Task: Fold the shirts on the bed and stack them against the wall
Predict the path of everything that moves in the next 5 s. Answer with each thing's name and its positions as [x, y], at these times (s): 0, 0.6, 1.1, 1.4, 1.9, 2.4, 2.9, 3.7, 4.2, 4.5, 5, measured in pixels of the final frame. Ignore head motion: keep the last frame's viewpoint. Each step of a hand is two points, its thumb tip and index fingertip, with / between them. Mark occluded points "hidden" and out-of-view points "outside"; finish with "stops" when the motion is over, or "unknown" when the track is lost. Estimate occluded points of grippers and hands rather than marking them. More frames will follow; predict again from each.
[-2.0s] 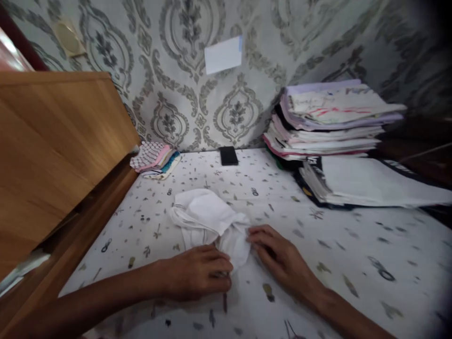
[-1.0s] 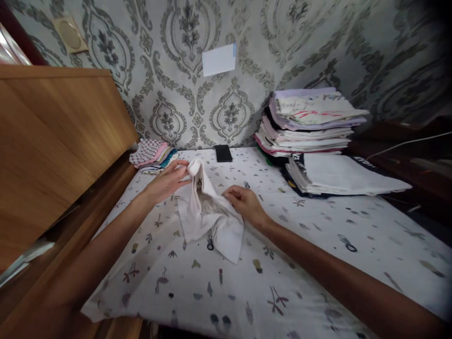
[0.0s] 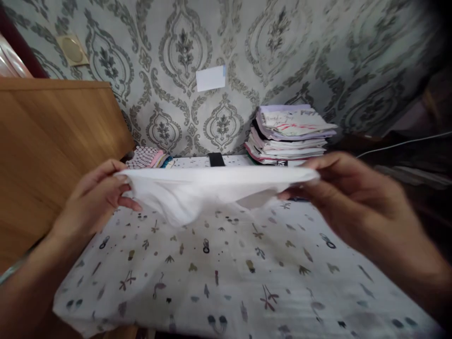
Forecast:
white tank top with black lettering: [208, 188] [197, 133] [208, 223] [209, 222] [208, 224] [209, 221] [210, 230] stops
left hand: [132, 176]/[130, 177] [115, 115]/[111, 123] [168, 246]/[167, 253] [171, 224]/[167, 231] [186, 169]/[185, 170] [182, 175]/[182, 174] [198, 181]/[200, 179] [180, 235]/[185, 238] [180, 248]/[184, 253] [188, 230]/[190, 228] [192, 216]/[191, 203]
right hand: [297, 178]/[295, 175] [273, 120]/[269, 121] [263, 251]/[259, 255] [246, 226]/[251, 236] [218, 171]/[219, 170] [224, 184]/[225, 182] [234, 215]/[229, 214] [245, 238]/[238, 240] [246, 250]/[239, 255] [234, 223]/[229, 225] [222, 214]/[221, 201]

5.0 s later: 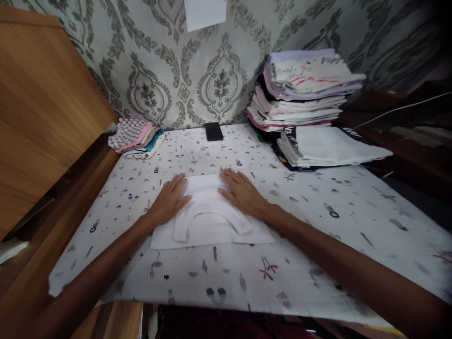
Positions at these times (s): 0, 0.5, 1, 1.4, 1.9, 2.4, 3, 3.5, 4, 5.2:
white tank top with black lettering: [207, 209] [208, 206] [215, 204] [228, 206] [230, 209] [226, 204] [241, 208] [247, 217] [240, 208] [361, 128]
left hand: [187, 194]/[186, 180] [166, 182]/[164, 180] [176, 168]/[172, 164] [217, 168]/[212, 170] [217, 195]/[220, 184] [190, 180]/[189, 179] [233, 163]/[233, 163] [253, 198]/[250, 182] [229, 209]/[220, 204] [310, 132]/[301, 126]
right hand: [220, 189]/[218, 176] [161, 251]/[161, 241] [191, 230]/[183, 221] [221, 237]/[218, 224] [192, 252]/[190, 243] [204, 240]/[194, 240] [272, 231]/[258, 217] [271, 206]/[260, 202] [227, 179]/[220, 174] [381, 126]/[382, 126]

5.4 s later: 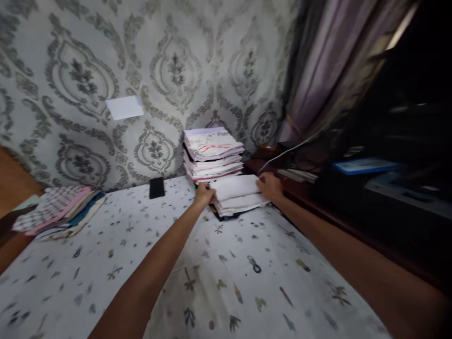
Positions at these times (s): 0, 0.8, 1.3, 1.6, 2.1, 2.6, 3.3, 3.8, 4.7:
red and white lattice-patterned shirt: [49, 207] [49, 207] [48, 197] [70, 260] [93, 254] [58, 285] [87, 288] [81, 215] [125, 252]
left hand: [218, 190]/[213, 185] [58, 210]/[52, 211] [44, 203]/[50, 204] [93, 297]/[98, 308] [56, 276]/[51, 281] [15, 312]/[12, 311] unknown
right hand: [260, 180]/[259, 180] [223, 201]/[222, 200] [189, 250]/[187, 244] [145, 278]/[144, 275] [85, 322]/[71, 308] [98, 272]/[104, 274] [163, 275]/[185, 270] [178, 170]/[182, 175] [167, 263]/[171, 250]

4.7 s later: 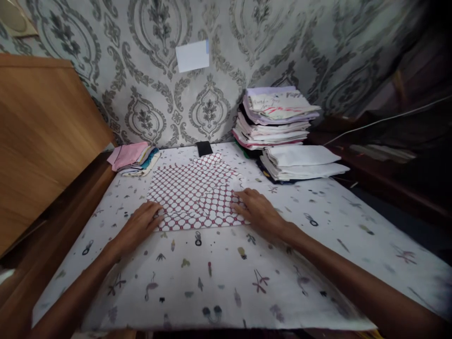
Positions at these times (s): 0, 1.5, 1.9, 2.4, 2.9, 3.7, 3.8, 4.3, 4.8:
red and white lattice-patterned shirt: [194, 193] [201, 226] [204, 232] [202, 233] [202, 233] [203, 228] [204, 227] [200, 227] [202, 242]
right hand: [233, 205]/[233, 198] [271, 277]/[261, 269] [294, 334]/[279, 330] [220, 226]/[211, 210] [234, 181]/[233, 182] [215, 156]/[213, 154] [214, 156]/[212, 155] [214, 152]/[216, 152] [244, 212]/[239, 216]

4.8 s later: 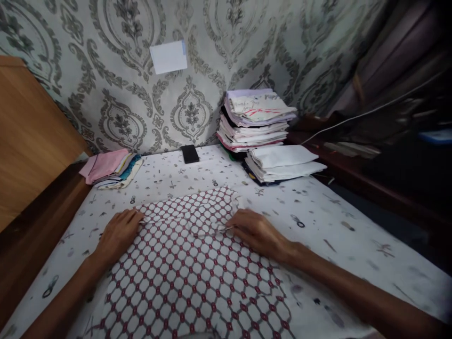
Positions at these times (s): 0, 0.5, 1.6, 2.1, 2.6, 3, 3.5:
red and white lattice-patterned shirt: [191, 259] [189, 265] [195, 268] [195, 268] [202, 265] [204, 270] [198, 261]
left hand: [136, 221]/[142, 220] [136, 222]/[139, 223] [163, 227]/[168, 213] [189, 227]/[195, 231] [193, 227]/[198, 226] [191, 239]/[194, 237] [190, 223]/[185, 203]
right hand: [231, 224]/[227, 228] [231, 229]/[226, 229] [218, 210]/[212, 205] [214, 240]/[212, 236] [216, 227]/[216, 231] [217, 233]/[218, 237] [218, 213]/[219, 194]

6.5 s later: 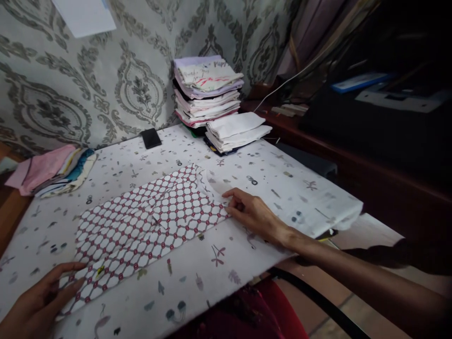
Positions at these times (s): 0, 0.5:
right hand: [227, 206]/[222, 200] [233, 202]/[232, 205]

